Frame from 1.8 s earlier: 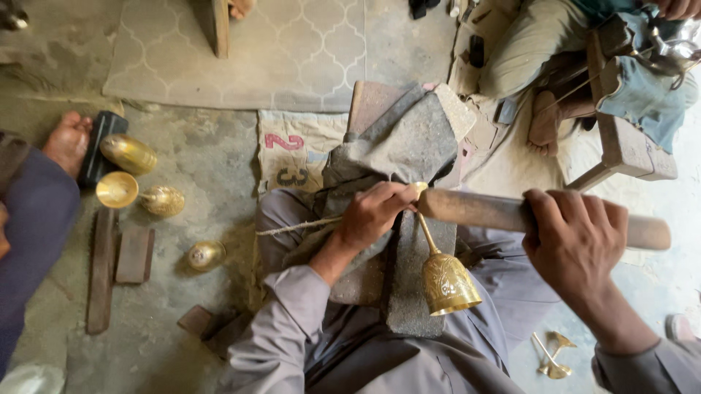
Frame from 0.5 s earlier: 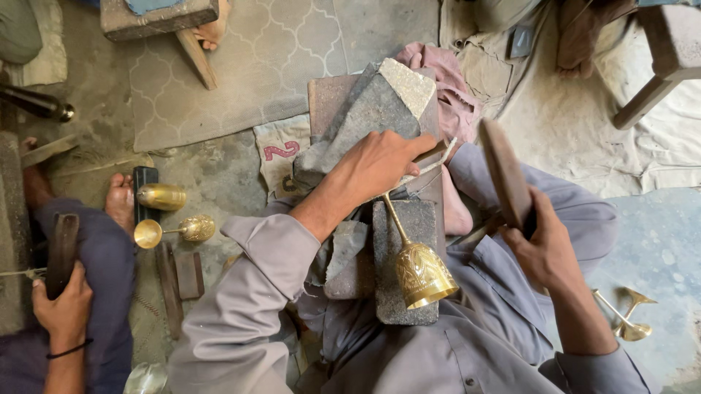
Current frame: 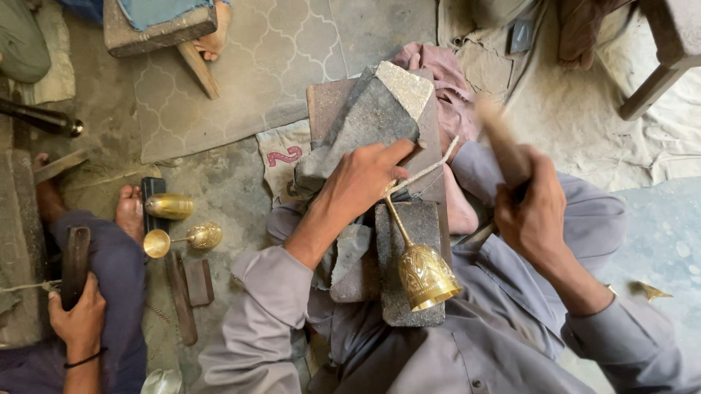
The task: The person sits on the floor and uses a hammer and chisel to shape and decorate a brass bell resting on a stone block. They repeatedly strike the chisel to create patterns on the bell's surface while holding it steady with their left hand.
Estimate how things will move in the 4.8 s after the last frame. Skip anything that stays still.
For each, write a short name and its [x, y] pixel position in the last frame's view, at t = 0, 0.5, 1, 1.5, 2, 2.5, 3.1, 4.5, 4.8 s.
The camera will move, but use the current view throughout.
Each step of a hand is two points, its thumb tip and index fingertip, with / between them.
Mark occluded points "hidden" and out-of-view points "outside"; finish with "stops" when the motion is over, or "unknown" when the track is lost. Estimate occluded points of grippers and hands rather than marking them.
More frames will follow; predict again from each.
wooden mallet stick: [513, 170] [481, 114] [523, 133] [488, 129] [498, 209] [531, 187] [494, 145] [469, 122] [474, 115]
small metal chisel: [411, 152] [379, 154] [400, 150] [387, 153] [423, 176] [381, 155] [391, 164] [366, 168] [387, 160]
left hand: [403, 166]/[408, 147] [393, 166]/[377, 151] [397, 165]/[394, 144] [392, 172]/[382, 152] [407, 171]/[418, 170] [388, 170]/[377, 147] [381, 170]/[390, 152] [379, 177]/[368, 164] [386, 170]/[390, 157]
right hand: [504, 184]/[524, 143] [510, 121]/[485, 99] [518, 170]/[519, 121] [506, 152]/[500, 108] [499, 225]/[515, 191] [514, 212]/[541, 181] [496, 141]/[488, 124] [471, 123]/[452, 103] [464, 148]/[465, 123]

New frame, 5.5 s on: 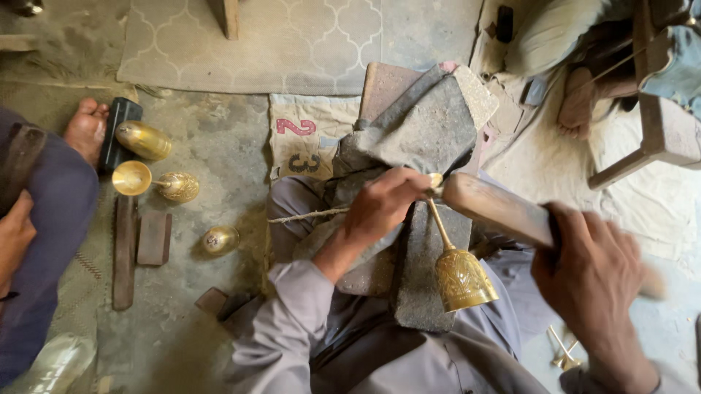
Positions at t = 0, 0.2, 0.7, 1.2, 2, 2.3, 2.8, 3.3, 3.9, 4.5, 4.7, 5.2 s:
wooden mallet stick: [548, 232] [525, 286] [487, 279] [532, 246] [582, 188] [579, 158] [597, 174] [583, 190] [539, 237] [614, 202] [588, 193] [582, 150]
small metal chisel: [425, 193] [374, 196] [414, 156] [478, 161] [460, 165] [446, 156] [467, 158] [458, 161] [489, 181] [464, 171] [461, 172] [417, 168]
left hand: [420, 187]/[432, 182] [392, 203]/[388, 197] [428, 171]/[419, 157] [470, 177]/[475, 153] [464, 176]/[458, 150] [459, 169]/[441, 157] [463, 174]/[467, 151] [461, 174]/[452, 155] [465, 181]/[475, 182] [455, 181]/[463, 166] [451, 178]/[462, 169] [436, 175]/[421, 175]
right hand: [544, 236]/[555, 211] [489, 319]/[514, 282] [460, 305]/[459, 284] [510, 263]/[527, 232] [575, 199]/[586, 150] [595, 179]/[596, 133] [573, 212]/[598, 163] [576, 202]/[579, 154] [532, 250]/[566, 220] [563, 231]/[603, 200] [565, 212]/[593, 171] [571, 148]/[537, 113]

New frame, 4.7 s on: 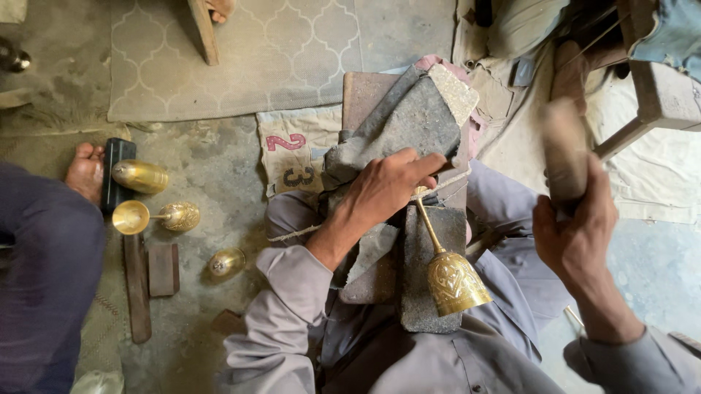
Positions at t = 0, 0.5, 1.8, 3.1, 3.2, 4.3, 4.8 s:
wooden mallet stick: [568, 175] [550, 135] [542, 142] [478, 264] [481, 266] [538, 203] [589, 162]
small metal chisel: [440, 167] [395, 170] [416, 167] [357, 192] [375, 171] [470, 167] [455, 150]
engraved brass goblet-shaped bell: [452, 275] [452, 275] [452, 275] [439, 259] [438, 259] [453, 273] [453, 273]
left hand: [431, 175]/[442, 165] [414, 175]/[401, 176] [417, 171]/[422, 159] [376, 197]/[370, 188] [383, 180]/[376, 166] [450, 175]/[468, 157] [456, 165]/[456, 143]
right hand: [549, 196]/[570, 153] [540, 133]/[500, 103] [546, 154]/[530, 110] [460, 292]/[455, 269] [464, 295]/[460, 272] [534, 213]/[553, 177] [577, 173]/[596, 135]

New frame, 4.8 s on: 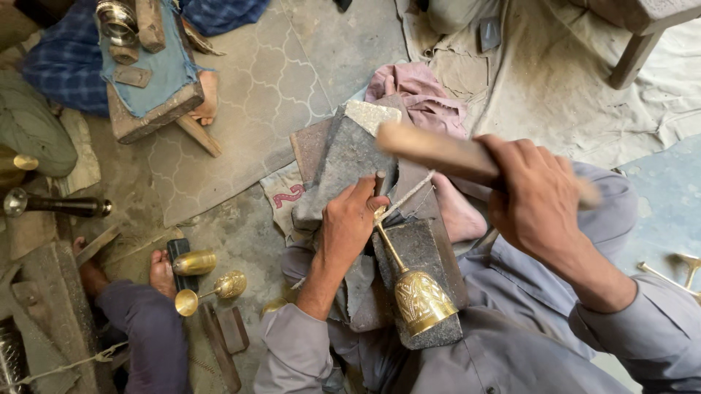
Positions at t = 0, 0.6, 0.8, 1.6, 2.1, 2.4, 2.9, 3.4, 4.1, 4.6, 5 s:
wooden mallet stick: [487, 166] [511, 180] [503, 183] [487, 218] [483, 228] [514, 206] [456, 163] [443, 159] [424, 162] [496, 183] [519, 210]
small metal chisel: [378, 185] [394, 178] [393, 184] [408, 197] [398, 206] [360, 195] [375, 192] [349, 207] [349, 203] [397, 203] [384, 214]
left hand: [385, 197]/[375, 179] [393, 194]/[391, 174] [383, 195]/[390, 179] [392, 201]/[402, 197] [382, 212]/[394, 203] [370, 209]/[357, 193] [371, 202]/[374, 191] [362, 213]/[352, 205] [362, 210]/[352, 204] [382, 205]/[392, 196] [375, 212]/[383, 208]
right hand: [482, 179]/[482, 139] [499, 204]/[510, 164] [504, 204]/[500, 157] [491, 244]/[497, 204] [497, 251]/[494, 214] [521, 238]/[526, 194] [456, 177]/[449, 152] [438, 151]/[426, 139] [428, 160]/[413, 145] [502, 182]/[491, 158] [490, 212]/[478, 190]

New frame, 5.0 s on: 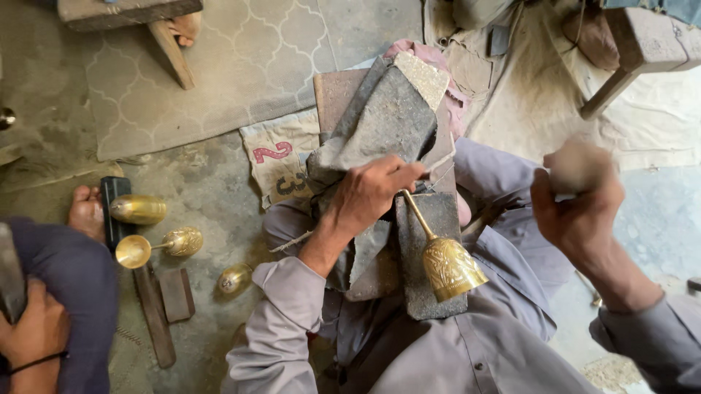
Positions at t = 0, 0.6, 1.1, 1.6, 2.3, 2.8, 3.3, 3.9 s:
wooden mallet stick: [578, 181] [484, 258] [517, 227] [534, 171] [561, 147] [556, 131] [540, 169] [537, 202]
small metal chisel: [421, 175] [366, 168] [442, 139] [447, 145] [433, 139] [441, 137] [464, 149] [456, 147]
left hand: [411, 172]/[422, 169] [384, 177]/[373, 171] [439, 157]/[443, 127] [437, 159]/[446, 136] [441, 152]/[429, 131] [445, 154]/[439, 129] [449, 159]/[461, 142] [455, 155]/[467, 141]
right hand: [542, 182]/[542, 157] [473, 280]/[476, 249] [504, 256]/[498, 227] [531, 190]/[550, 152] [558, 160]/[552, 120] [557, 152]/[569, 108] [534, 198]/[545, 162] [529, 229]/[551, 196]

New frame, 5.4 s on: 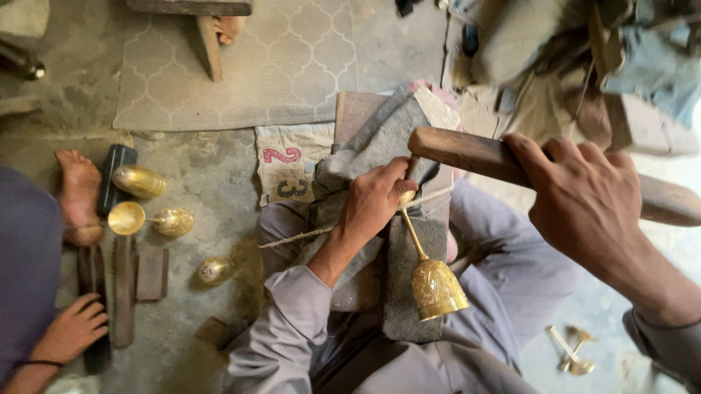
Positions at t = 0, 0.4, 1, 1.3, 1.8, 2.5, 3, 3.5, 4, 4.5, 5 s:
wooden mallet stick: [553, 175] [551, 174] [549, 187] [547, 208] [554, 187] [526, 150] [466, 159] [573, 146] [552, 73] [490, 122] [543, 142]
small metal chisel: [412, 169] [424, 176] [451, 180] [458, 191] [405, 173] [408, 186] [382, 195] [386, 165] [398, 171] stops
left hand: [418, 183]/[411, 166] [413, 182]/[423, 168] [436, 182]/[461, 170] [434, 176]/[445, 186] [414, 186]/[405, 174] [415, 193]/[412, 180] [398, 194]/[393, 193] [403, 175]/[391, 170] [415, 177]/[400, 181] stops
right hand: [546, 172]/[516, 135] [545, 181]/[538, 134] [538, 210]/[552, 176] [528, 237]/[547, 208] [551, 220]/[565, 183] [518, 160]/[522, 133] [478, 145]/[468, 138] [569, 136]/[578, 124] [513, 132]/[529, 111] [513, 131]/[510, 118] [520, 142]/[514, 128]

